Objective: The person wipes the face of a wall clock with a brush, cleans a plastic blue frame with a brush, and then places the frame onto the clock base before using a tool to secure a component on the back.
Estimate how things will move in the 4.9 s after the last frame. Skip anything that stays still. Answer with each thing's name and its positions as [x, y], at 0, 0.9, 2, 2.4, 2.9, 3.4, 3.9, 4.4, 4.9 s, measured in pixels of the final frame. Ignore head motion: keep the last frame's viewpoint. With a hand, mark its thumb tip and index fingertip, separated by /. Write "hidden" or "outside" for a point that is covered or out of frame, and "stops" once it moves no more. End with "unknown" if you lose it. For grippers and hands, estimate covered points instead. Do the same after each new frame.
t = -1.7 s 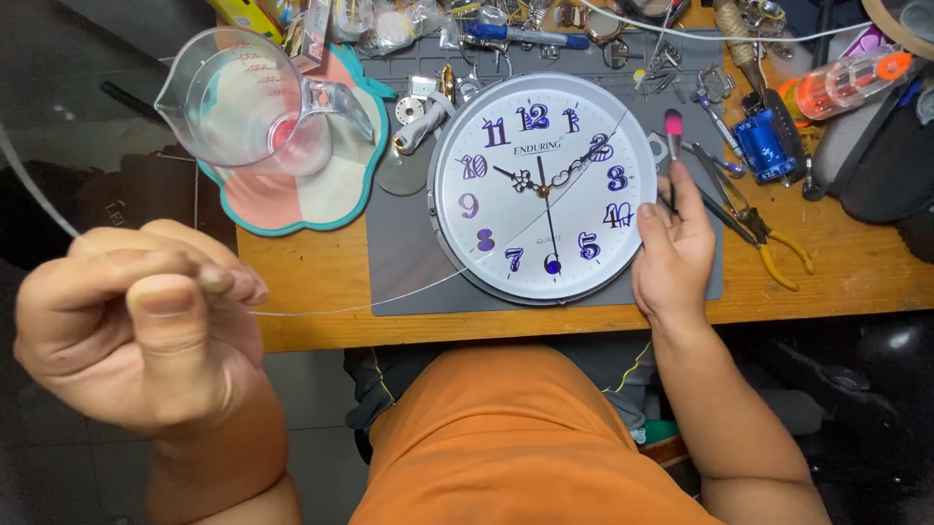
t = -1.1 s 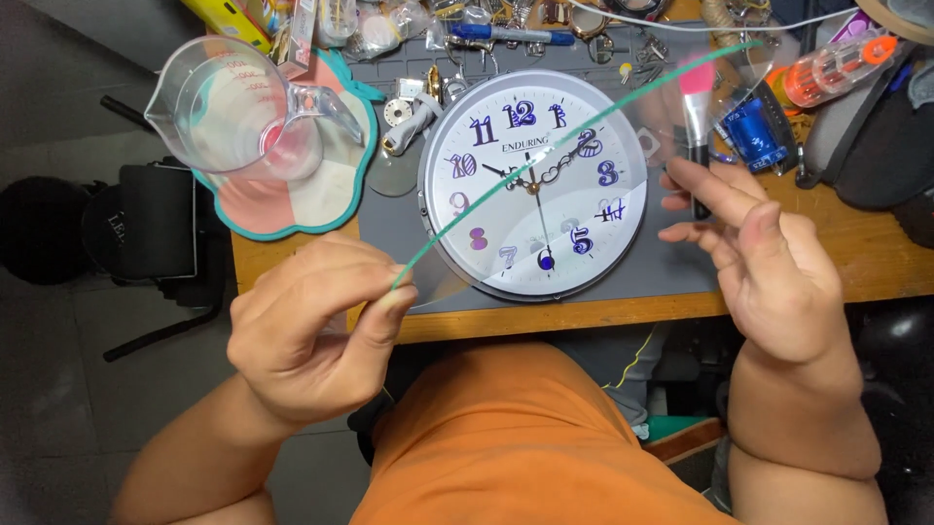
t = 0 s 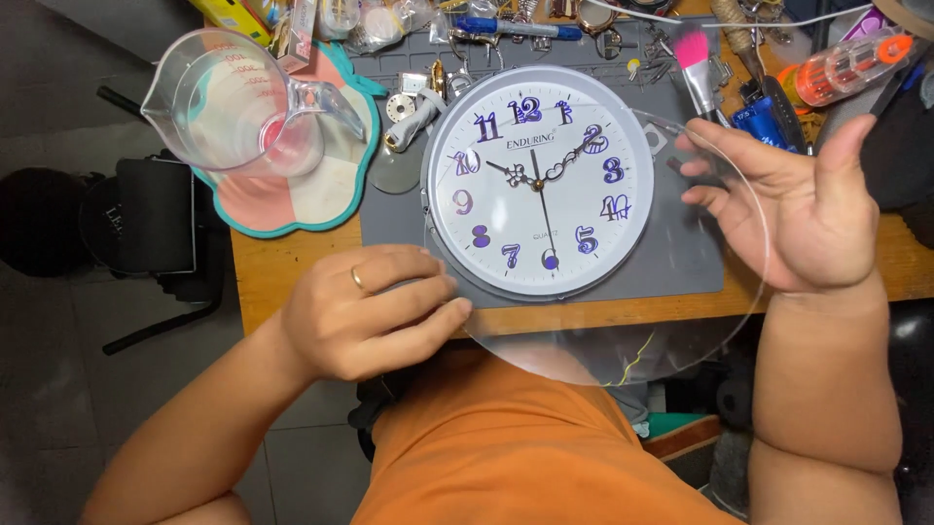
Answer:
white-faced wall clock: [537, 184] [537, 184] [535, 178] [547, 189] [560, 114] [515, 98] [507, 103] [508, 101] [511, 115]
round clear glass cover: [598, 245] [554, 182] [538, 183] [542, 193] [552, 119] [518, 104] [520, 109] [519, 107] [525, 115]
pink-bristled brush: [703, 90] [670, 71] [660, 86] [693, 84] [793, 107] [579, 170] [585, 142] [548, 167] [545, 130]
left hand: [459, 310]/[450, 308] [441, 246]/[457, 241] [422, 220]/[390, 189] [470, 202]/[468, 192] [470, 175]/[461, 166] [461, 165]/[432, 142] [457, 175]/[434, 162] [450, 178]/[437, 183] [421, 193]/[440, 193]
right hand: [860, 126]/[695, 131] [717, 134]/[660, 110] [644, 154]/[650, 120] [646, 169]/[672, 121] [816, 161]/[803, 139] [597, 179]/[603, 168] [599, 158]/[615, 150] [562, 183]/[583, 174] [568, 152]/[584, 139]

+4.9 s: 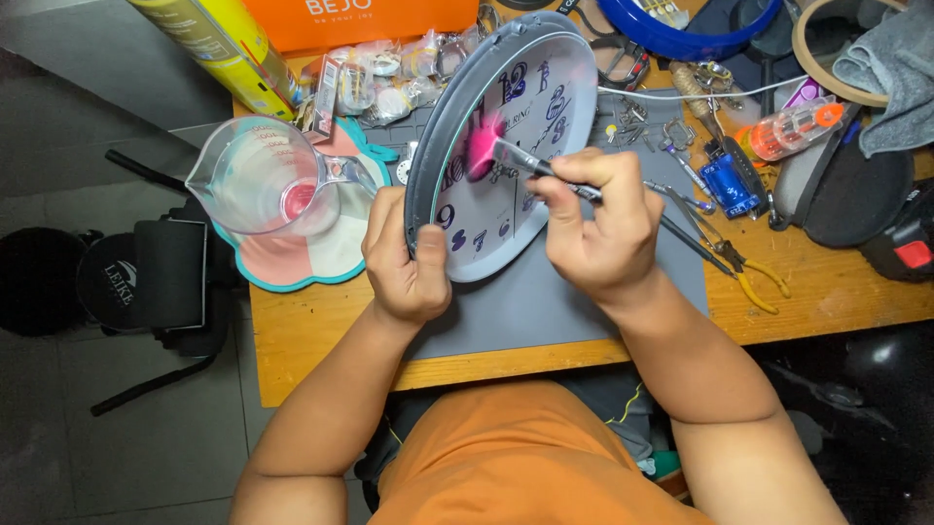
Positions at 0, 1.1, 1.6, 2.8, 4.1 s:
pink-bristled brush: [528, 163] [495, 227] [504, 172] [526, 224] [597, 168]
right hand: [549, 180]/[561, 170] [518, 251]/[527, 237] [522, 187]/[520, 180] [543, 236]/[545, 234] [614, 164]/[614, 167]

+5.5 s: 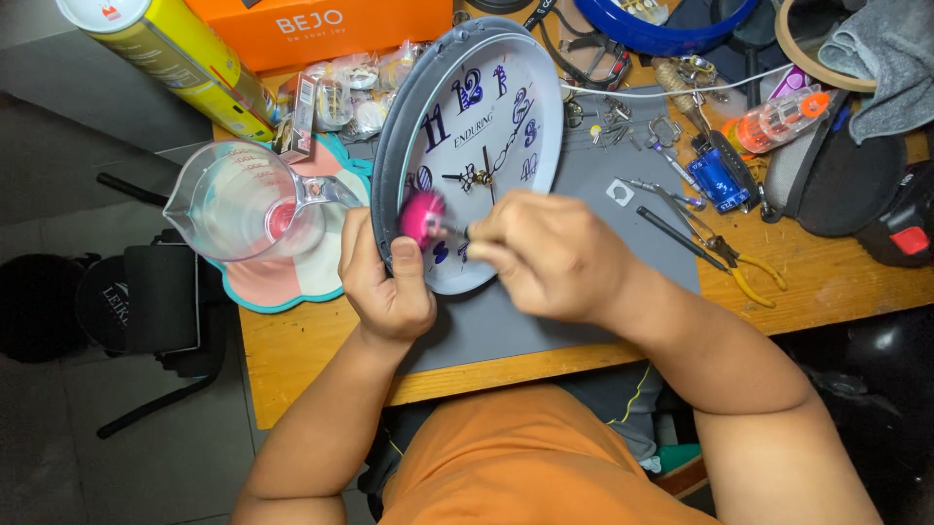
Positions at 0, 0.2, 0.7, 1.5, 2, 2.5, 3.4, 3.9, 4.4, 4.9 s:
white-faced wall clock: [468, 155] [467, 156] [464, 152] [461, 158] [473, 172] [551, 252] [548, 280] stops
round clear glass cover: [477, 159] [476, 160] [473, 157] [469, 161] [479, 176] [551, 250] [548, 279] stops
pink-bristled brush: [450, 230] [492, 224] [503, 232] [530, 141] [646, 133] [675, 131] [732, 128] [729, 181] [833, 113] [727, 58]
blue plastic ring frame: [667, 17] [667, 17] [667, 17] [667, 17] [667, 17] [649, 10] [713, 47] [632, 62] [599, 69] [561, 71]
left hand: [396, 236]/[417, 241] [388, 228]/[413, 234] [386, 227]/[405, 235] [391, 230]/[398, 243] [369, 215]/[387, 235] [461, 209]/[480, 225] [465, 217]/[460, 187] [537, 192]/[552, 127] [577, 204]/[583, 173] [540, 173]/[540, 144]
right hand: [470, 246]/[480, 246] [510, 231]/[516, 231] [517, 238]/[524, 243] [550, 151]/[555, 147] [677, 151]/[662, 132] [670, 53]/[685, 1] [700, 192]/[710, 173] [722, 232]/[697, 227] [863, 184]/[876, 126] [760, 106]/[753, 62]

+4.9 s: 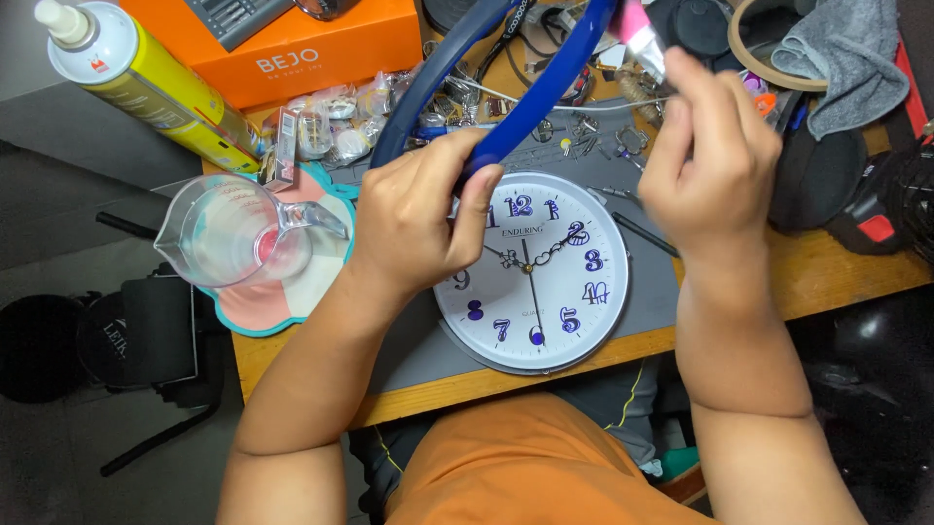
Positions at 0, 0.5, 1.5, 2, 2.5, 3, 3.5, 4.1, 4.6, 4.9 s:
pink-bristled brush: [651, 55] [718, 28] [645, 30] [666, 57] [548, 155] [543, 137] [555, 140] [527, 179] [523, 185] [561, 156]
blue plastic ring frame: [499, 76] [502, 81] [476, 50] [461, 50] [398, 30] [396, 41] [390, 18] [397, 24] [393, 19] outside
left hand: [487, 168]/[486, 142] [475, 176]/[444, 169] [377, 137]/[353, 178] [321, 79]/[339, 128] [277, 83]/[336, 110] [252, 90]/[315, 114] [240, 100]/[306, 122] [267, 109]/[327, 127] [238, 123]/[303, 136] [211, 141]/[289, 152]
right hand: [684, 96]/[674, 57] [751, 80]/[743, 25] [683, 65]/[657, 28] [694, 103]/[687, 62] [591, 155]/[562, 151] [585, 153]/[558, 130] [596, 155]/[572, 139] [560, 182]/[540, 176] [556, 188]/[527, 179] [606, 161]/[576, 150]

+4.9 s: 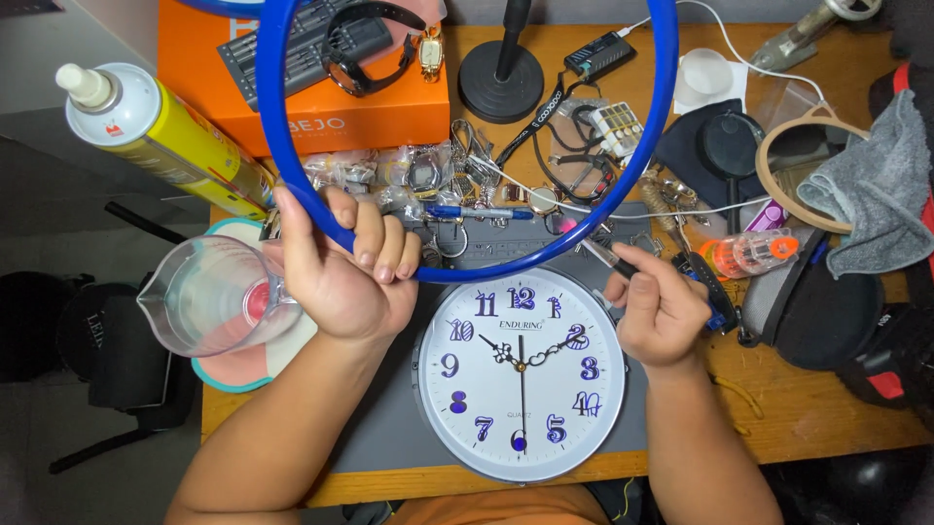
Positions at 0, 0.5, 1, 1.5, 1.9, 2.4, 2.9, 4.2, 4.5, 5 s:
pink-bristled brush: [600, 252] [600, 261] [597, 241] [589, 276] [636, 272] [753, 156] [776, 225] [731, 202] [731, 202] hidden
blue plastic ring frame: [467, 80] [382, 94] [381, 119] [418, 133] [458, 97] [506, 107] [574, 216] [518, 281] [554, 323] [536, 326]
left hand: [274, 202]/[344, 221] [293, 229]/[350, 178] [348, 210]/[366, 151] [463, 253]/[480, 199] [364, 216]/[408, 172] [287, 187]/[359, 196] [478, 307]/[469, 297] [338, 245]/[349, 286] [392, 291]/[410, 326] [390, 337]/[412, 342]
right hand: [644, 269]/[615, 249] [637, 293]/[635, 265] [629, 274]/[632, 243] [613, 319]/[608, 292] [665, 307]/[654, 283] [774, 188]/[764, 165] [823, 254]/[819, 225] unknown

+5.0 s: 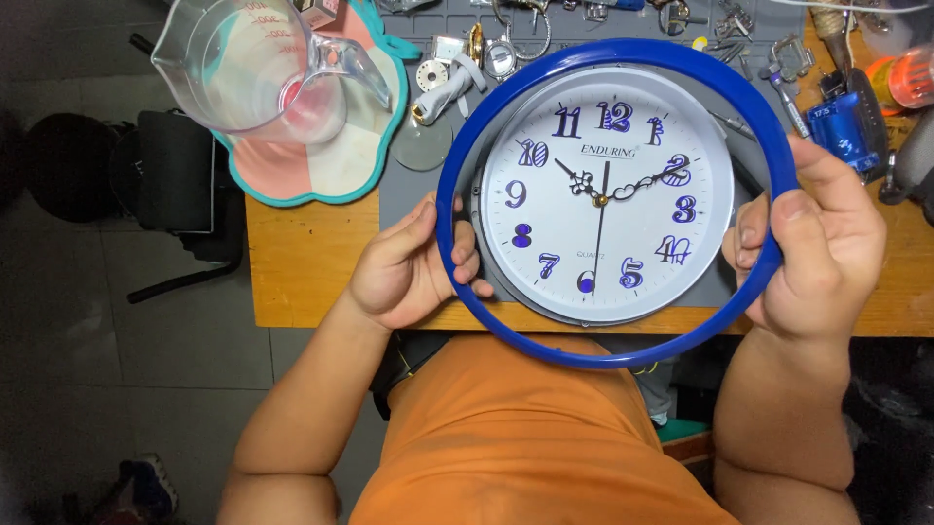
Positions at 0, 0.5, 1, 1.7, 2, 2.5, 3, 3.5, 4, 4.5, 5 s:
white-faced wall clock: [603, 198] [603, 198] [603, 198] [605, 200] [602, 205] [600, 206] [653, 252] [573, 216] [576, 216] [578, 209] [578, 203]
blue plastic ring frame: [617, 204] [628, 222] [627, 197] [597, 201] [596, 206] [596, 207] [633, 336] hidden hidden hidden hidden
left hand: [431, 206]/[457, 214] [451, 194]/[470, 217] [456, 196]/[479, 203] [466, 194]/[473, 208] [468, 199]/[473, 210] [471, 198]/[478, 217] [423, 250]/[442, 217] [440, 220]/[444, 191] [454, 212]/[451, 190] [629, 221]/[615, 113] [616, 195]/[599, 119]
right hand: [787, 190]/[789, 141] [781, 298]/[767, 192] [794, 213]/[786, 157] [721, 213]/[729, 202] [725, 214]/[715, 239] [715, 219]/[735, 247] [829, 268]/[805, 224] [684, 246]/[698, 204] [683, 236]/[710, 193] [678, 235]/[688, 183] [698, 174]/[700, 130]

